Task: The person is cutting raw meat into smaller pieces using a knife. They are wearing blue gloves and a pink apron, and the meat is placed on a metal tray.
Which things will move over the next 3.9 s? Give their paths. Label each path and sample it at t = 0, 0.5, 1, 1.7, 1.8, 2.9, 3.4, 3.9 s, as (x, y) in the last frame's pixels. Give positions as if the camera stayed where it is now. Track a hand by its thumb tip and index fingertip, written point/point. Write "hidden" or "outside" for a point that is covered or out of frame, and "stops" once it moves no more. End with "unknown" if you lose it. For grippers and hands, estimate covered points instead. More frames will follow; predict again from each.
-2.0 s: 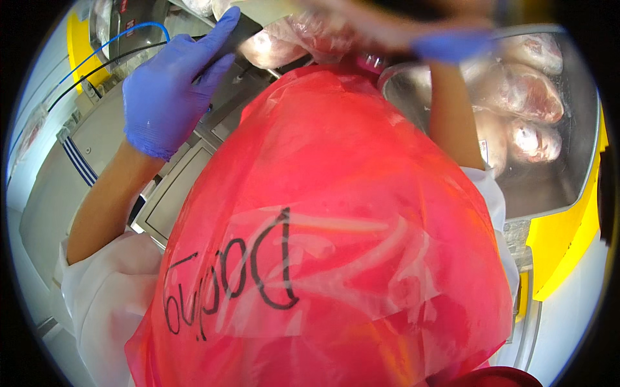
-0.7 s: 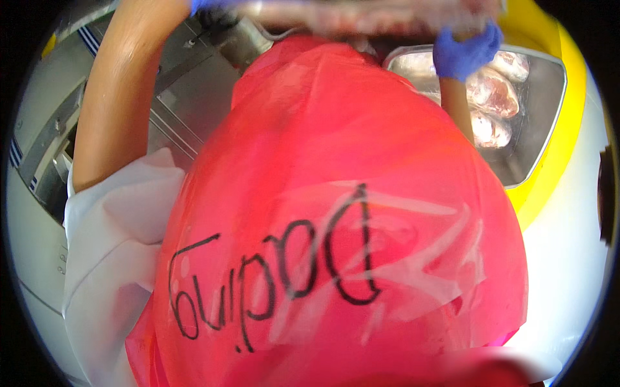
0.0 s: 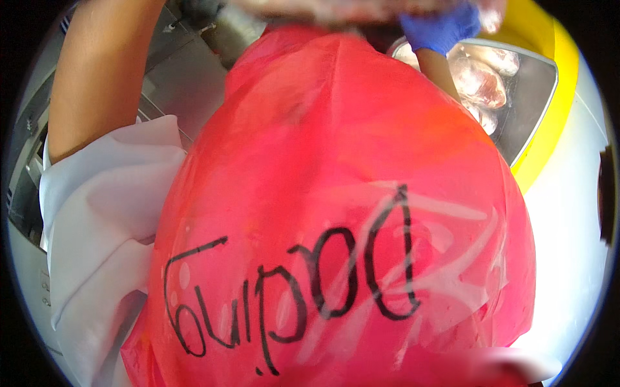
large cut of raw meat: (397, 10) outside outside outside outside outside outside outside
right hand: outside (457, 14)/(516, 34) outside/(491, 8) (474, 0)/(491, 7) outside/(490, 4) (439, 6)/outside (483, 22)/(490, 25) outside

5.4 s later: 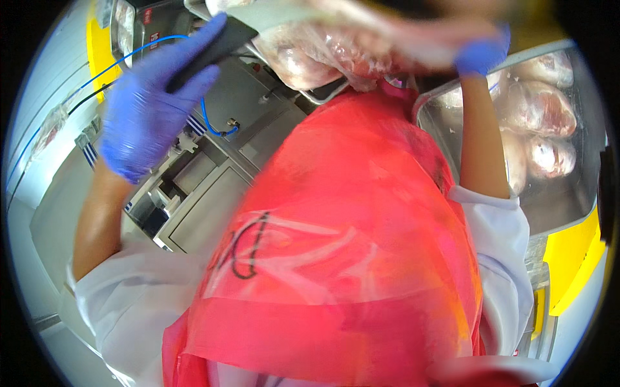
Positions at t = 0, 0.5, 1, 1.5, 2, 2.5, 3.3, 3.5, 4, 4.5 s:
black-handled knife: (260, 19) outside (309, 13) (305, 27) (296, 76) (287, 36) (341, 84) (320, 83) (318, 85) (301, 84)
large cut of raw meat: (383, 46) (378, 46) (373, 50) (378, 54) (397, 49) (407, 55) (422, 49) (417, 41) (407, 40) (419, 33)
left hand: (216, 73)/(224, 19) (209, 27)/outside outside (253, 72)/(281, 22) (278, 125)/(269, 83) (258, 76)/(270, 35) (325, 110)/(326, 95) (307, 115)/(317, 104) (307, 119)/(308, 105) (286, 118)/(277, 95)
right hand: (473, 18)/(482, 18) (466, 15)/(473, 12) (473, 22)/(478, 17) (481, 26)/(485, 20) (477, 23)/(488, 22) (484, 21)/(491, 22) (489, 20)/(499, 17) (481, 8)/(497, 4) (405, 24)/(392, 16) (472, 62)/(474, 57)

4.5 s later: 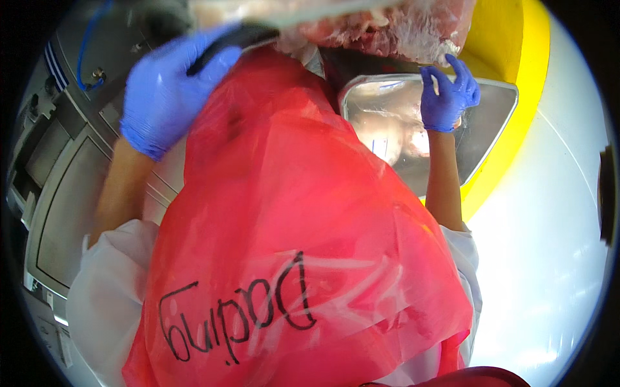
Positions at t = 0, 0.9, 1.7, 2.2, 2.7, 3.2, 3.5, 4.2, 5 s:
black-handled knife: (283, 21) (471, 59) (401, 5) outside outside (286, 10) (261, 4) outside outside
large cut of raw meat: (387, 26) (363, 16) (326, 25) (329, 27) (348, 28) (350, 36) (360, 35) (355, 33) (388, 36)
left hand: (235, 57)/(233, 22) (470, 55)/(506, 8) (313, 11)/outside (254, 12)/outside (251, 12)/outside (214, 31)/(274, 2) (223, 25)/outside (228, 12)/outside outside
right hand: (423, 68)/(428, 66) (440, 24)/(455, 20) (418, 32)/(426, 32) (423, 28)/(430, 31) (448, 34)/(450, 36) (439, 41)/(443, 45) (433, 51)/(441, 51) (430, 40)/(440, 44) (404, 47)/(411, 47)

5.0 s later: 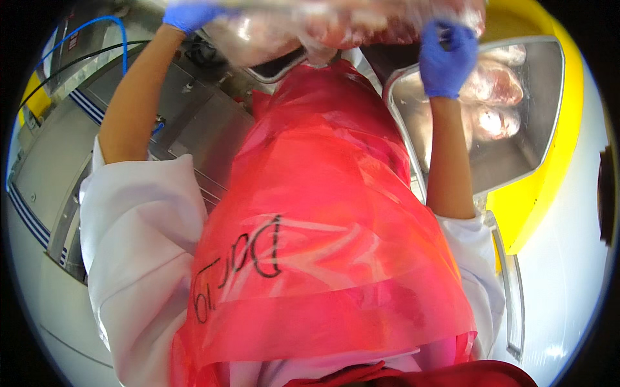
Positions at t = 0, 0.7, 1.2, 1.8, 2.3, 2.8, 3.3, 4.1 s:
black-handled knife: (247, 8) (261, 49) (258, 49) (266, 41) (259, 21) outside outside hidden
left hand: (230, 4)/outside (245, 86)/(231, 81) (244, 84)/(229, 80) (248, 79)/(232, 71) (232, 64)/(216, 39) outside unknown
right hand: (426, 26)/(434, 24) (381, 11)/(380, 13) (396, 17)/(406, 15) (420, 52)/(416, 48) (367, 84)/(378, 69) (387, 56)/(388, 51) (397, 49)/(398, 43) (421, 25)/(424, 19)

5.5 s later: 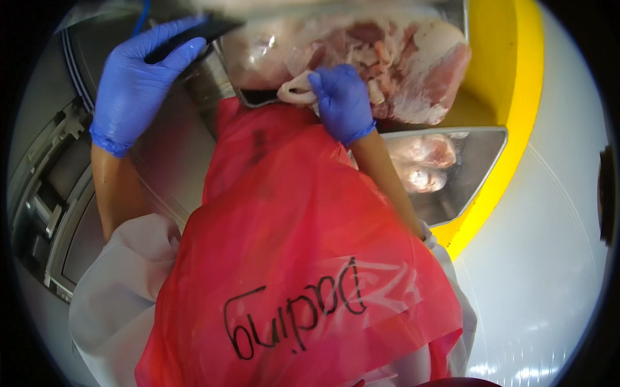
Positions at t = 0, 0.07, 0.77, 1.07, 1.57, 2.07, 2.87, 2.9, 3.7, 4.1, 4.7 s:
black-handled knife: (250, 18) (247, 25) (228, 75) (204, 73) (187, 51) (192, 62) (211, 85) (205, 85) hidden hidden (265, 68)
clear plastic wrap: (302, 89) (300, 92) (398, 116) (448, 178) (296, 68) (304, 75) (332, 121) (332, 119) (342, 133) (314, 137) (292, 102)
left hand: (197, 40)/(197, 26) (198, 50)/(198, 31) (184, 115)/(179, 76) (168, 110)/(160, 79) (151, 88)/(145, 67) (163, 84)/(160, 66) (167, 125)/(166, 88) (161, 125)/(159, 88) (113, 94)/(108, 48) (154, 105)/(143, 74) (297, 93)/(278, 90)
right hand: (309, 76)/(316, 85) (309, 79)/(315, 88) (387, 119)/(382, 118) (491, 192)/(480, 203) (295, 52)/(283, 24) (303, 57)/(313, 66) (345, 131)/(343, 125) (343, 131)/(342, 125) (359, 146)/(343, 146) (313, 156)/(301, 162) (240, 148)/(231, 139)

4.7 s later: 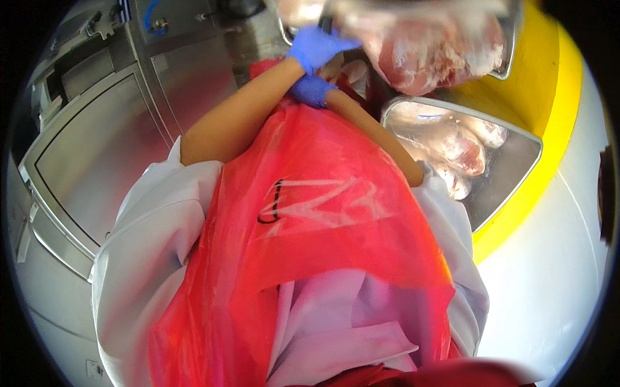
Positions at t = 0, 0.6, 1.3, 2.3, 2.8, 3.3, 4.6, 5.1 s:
black-handled knife: (327, 14) (314, 10) (271, 15) (262, 61) (307, 28) outside (356, 41) outside
large cut of raw meat: (436, 50) (436, 50) (436, 50) (420, 35) (424, 38) (440, 49) (450, 46) (448, 46)
clear plastic wrap: (344, 58) (325, 61) (357, 58) (445, 28) (451, 25) (472, 37) (489, 57) (488, 44)
left hand: (355, 44)/(335, 39) (324, 29)/(319, 32) (256, 60)/(247, 52) (222, 119)/(222, 74) (267, 78)/(261, 46) outside (349, 79)/(336, 50) (268, 31)/outside
right hand: (278, 89)/(270, 80) (320, 79)/(308, 78) (366, 76)/(361, 75) (485, 14)/(489, 17) (488, 9)/(495, 16) (493, 35)/(507, 48) (508, 59)/(515, 79) (503, 53)/(515, 69)

